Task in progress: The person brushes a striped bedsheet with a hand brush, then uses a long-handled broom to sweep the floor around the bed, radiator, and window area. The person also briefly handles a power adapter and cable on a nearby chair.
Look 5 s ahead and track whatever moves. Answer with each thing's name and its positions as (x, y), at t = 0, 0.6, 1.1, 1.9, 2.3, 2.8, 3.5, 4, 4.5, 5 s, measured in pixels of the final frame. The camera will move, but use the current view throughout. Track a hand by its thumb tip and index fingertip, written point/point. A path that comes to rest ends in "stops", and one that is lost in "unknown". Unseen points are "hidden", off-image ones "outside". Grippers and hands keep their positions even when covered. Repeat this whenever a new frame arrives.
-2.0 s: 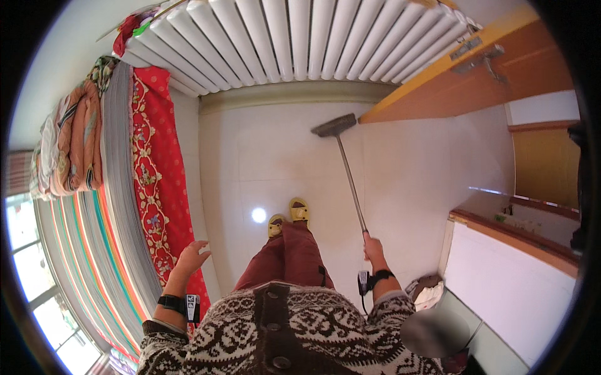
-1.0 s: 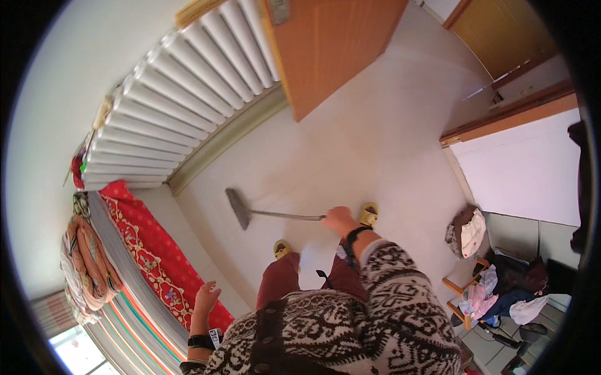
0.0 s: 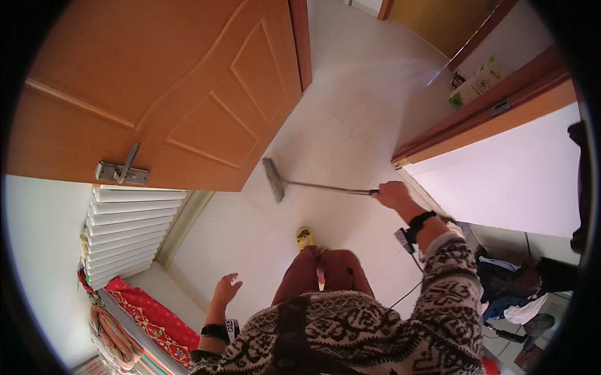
long-handled grey broom: (321, 187) (358, 93) (360, 100) (374, 58) (381, 115) (376, 242) (357, 135) (359, 47) (411, 61) (391, 37)
left hand: (240, 284)/(235, 275) (283, 291)/(275, 287) (304, 269)/(294, 263) (303, 245)/(293, 241) (258, 186)/(254, 179) (239, 167)/(241, 160) (270, 123)/(271, 120) (291, 69)/(291, 69) (329, 44)/(326, 45) (341, 30)/(338, 31)
right hand: (373, 194)/(385, 192) (397, 91)/(404, 89) (403, 93)/(409, 92) (408, 68)/(410, 69) (414, 152)/(419, 155) (362, 270)/(362, 271) (340, 131)/(340, 135) (347, 52)/(349, 57) (413, 74)/(414, 77) (383, 42)/(383, 44)

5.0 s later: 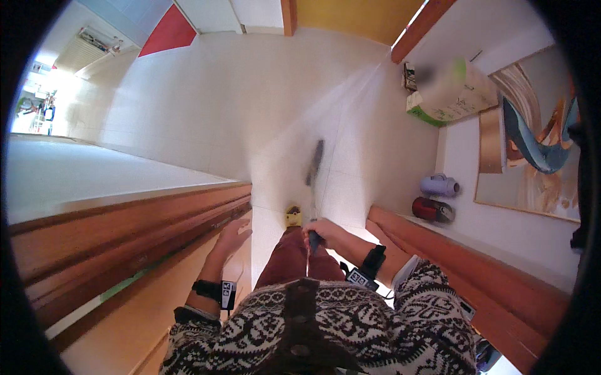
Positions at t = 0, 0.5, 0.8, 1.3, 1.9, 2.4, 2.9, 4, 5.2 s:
long-handled grey broom: (314, 192) (354, 89) (387, 46) (388, 59) (394, 92) (327, 100) (393, 62) (361, 57) (337, 195)
mustard-yellow panelled door: (355, 17) (355, 17) outside (378, 0) (397, 1) outside stops
left hand: (250, 231)/(248, 221) (233, 211)/(230, 202) (241, 224)/(236, 216) (260, 229)/(255, 222) (269, 236)/(264, 228) (261, 196)/(257, 188) (263, 203)/(259, 197) (258, 224)/(253, 218) (225, 256)/(223, 249)
right hand: (307, 227)/(307, 231) (371, 132)/(372, 119) (397, 92)/(399, 77) (399, 95)/(404, 76) (386, 117)/(390, 118) (352, 125)/(354, 121) (392, 87)/(395, 84) (351, 81)/(357, 79) (329, 211)/(332, 212)

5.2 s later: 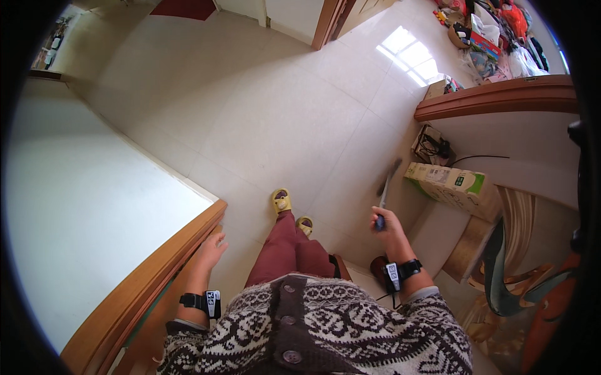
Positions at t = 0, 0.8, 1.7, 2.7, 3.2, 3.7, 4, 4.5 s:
long-handled grey broom: (385, 191) (294, 155) (379, 228) (331, 91) (239, 170) (246, 170) (290, 244) (276, 249)
left hand: (226, 244)/(222, 234) (214, 245)/(211, 235) (231, 241)/(228, 230) (267, 267)/(258, 261) (305, 303)/(296, 300) (320, 306)/(312, 303) (331, 310)/(324, 308) (351, 308)/(346, 307)
right hand: (373, 207)/(376, 209) (307, 194)/(304, 192) (352, 240)/(354, 242) (350, 136)/(354, 137) (257, 188)/(262, 187) (323, 159)/(331, 144) (336, 209)/(337, 191) (289, 210)/(290, 202)

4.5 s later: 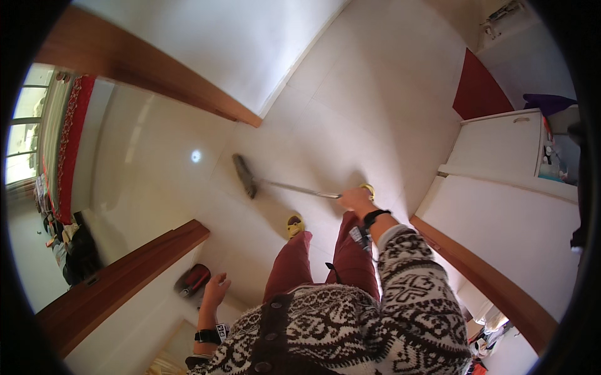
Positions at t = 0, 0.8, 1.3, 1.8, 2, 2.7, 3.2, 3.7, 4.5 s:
long-handled grey broom: (293, 188) (352, 146) (397, 154) (452, 72) (455, 109) (467, 40) (424, 54) (469, 35) (430, 19)
left hand: (230, 281)/(225, 274) (302, 264)/(294, 255) (301, 269)/(294, 260) (359, 228)/(346, 220) (377, 197)/(364, 189) (383, 100)/(370, 100) (391, 63)/(378, 64) (427, 61)/(413, 61) (422, 18)/(411, 19)
right hand: (343, 200)/(348, 200) (405, 171)/(410, 170) (445, 160)/(449, 159) (490, 99)/(492, 100) (495, 122)/(497, 122) (495, 63)/(497, 66) (461, 69)/(463, 73) (497, 43)/(498, 46) (457, 32)/(458, 36)

